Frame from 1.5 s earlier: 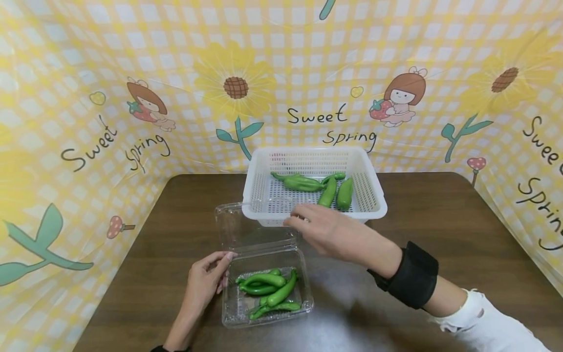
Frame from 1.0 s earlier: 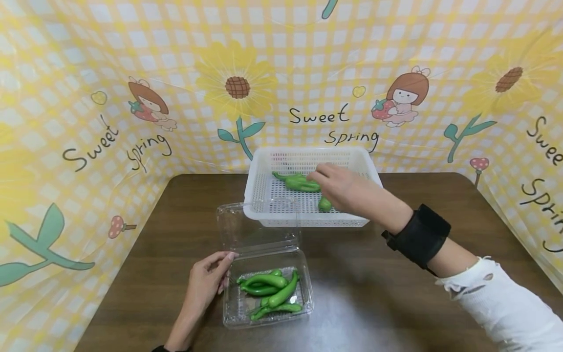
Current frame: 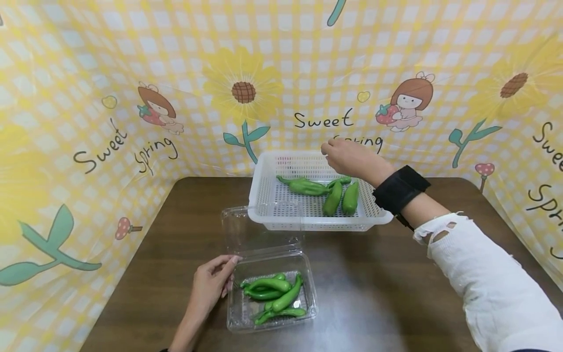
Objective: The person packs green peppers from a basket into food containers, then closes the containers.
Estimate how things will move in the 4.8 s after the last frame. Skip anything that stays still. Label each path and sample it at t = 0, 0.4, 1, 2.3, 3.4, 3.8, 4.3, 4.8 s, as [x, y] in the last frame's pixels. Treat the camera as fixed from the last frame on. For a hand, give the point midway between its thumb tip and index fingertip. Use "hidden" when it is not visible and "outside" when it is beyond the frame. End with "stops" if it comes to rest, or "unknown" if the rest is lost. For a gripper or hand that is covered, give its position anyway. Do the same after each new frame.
slender light green pepper: [288, 181] [288, 181] [288, 181] [288, 181] [292, 181] [292, 182] [294, 181] [299, 178]
right hand: [316, 157] [311, 157] [302, 165] [294, 181] [294, 186] [291, 185] [295, 185] [301, 181]

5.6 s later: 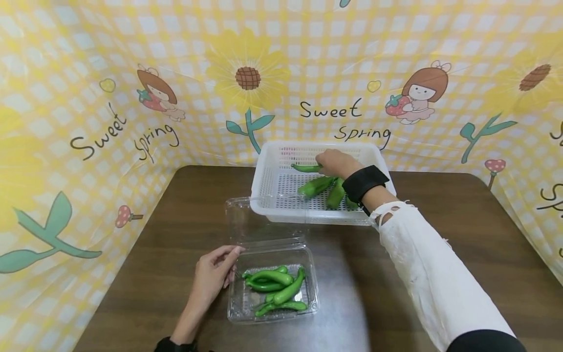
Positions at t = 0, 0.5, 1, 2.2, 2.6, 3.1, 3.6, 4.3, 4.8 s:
slender light green pepper: [311, 169] [318, 169] [328, 171] [338, 190] [342, 201] [323, 222] [300, 243] [280, 271] [273, 286]
right hand: [310, 171] [318, 172] [329, 174] [342, 195] [346, 207] [332, 225] [312, 245] [291, 268] [282, 279]

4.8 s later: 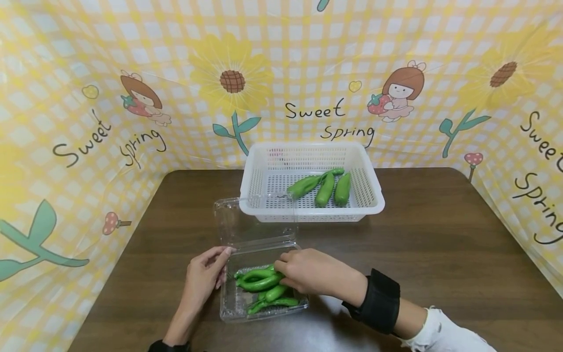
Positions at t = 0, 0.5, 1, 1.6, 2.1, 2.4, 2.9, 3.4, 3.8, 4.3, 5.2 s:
slender light green pepper: [262, 285] [258, 289] [258, 292] [257, 298] stops
right hand: [272, 278] [267, 282] [266, 284] [261, 289] [262, 289] [262, 290] [261, 289] [262, 277] [271, 252] [283, 203] [303, 151]

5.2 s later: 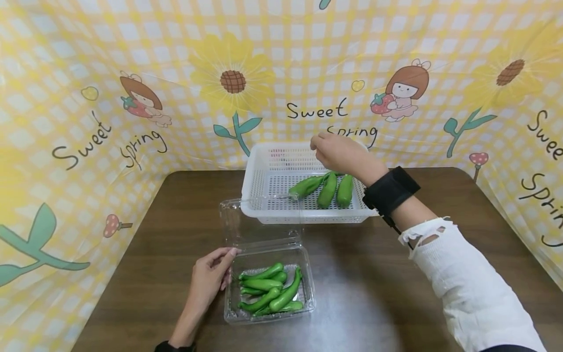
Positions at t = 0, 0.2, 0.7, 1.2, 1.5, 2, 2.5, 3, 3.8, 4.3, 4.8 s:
right hand: [305, 152] [310, 148] [319, 150] [324, 156] [324, 161] [325, 170] [327, 175] [331, 176] [330, 170] [328, 167] [323, 166]

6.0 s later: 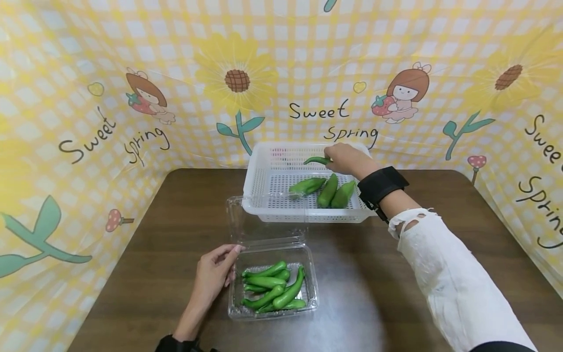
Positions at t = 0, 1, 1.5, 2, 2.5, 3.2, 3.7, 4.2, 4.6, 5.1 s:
curved dark green pepper: [320, 159] [328, 165] [330, 173] [328, 184] [317, 208] [287, 241] [275, 257] [270, 261] [267, 260] [265, 262]
right hand: [318, 165] [327, 171] [331, 180] [330, 193] [318, 215] [290, 246] [276, 260] [274, 259] [271, 256] [268, 257]

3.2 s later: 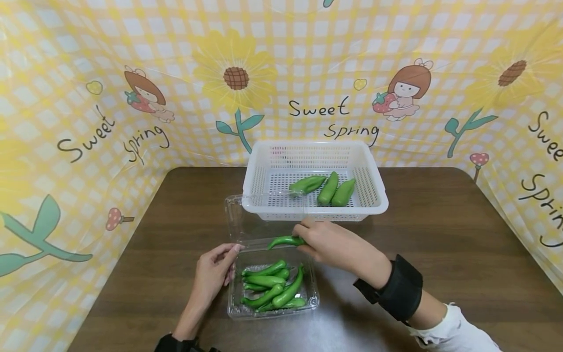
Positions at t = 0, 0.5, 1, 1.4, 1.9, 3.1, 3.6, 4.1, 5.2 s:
curved dark green pepper: [286, 240] [274, 255] [270, 260] [267, 259] [265, 261] [272, 261] stops
right hand: [289, 245] [276, 259] [273, 258] [270, 255] [267, 256] [279, 237] [306, 183] [311, 154] [293, 163]

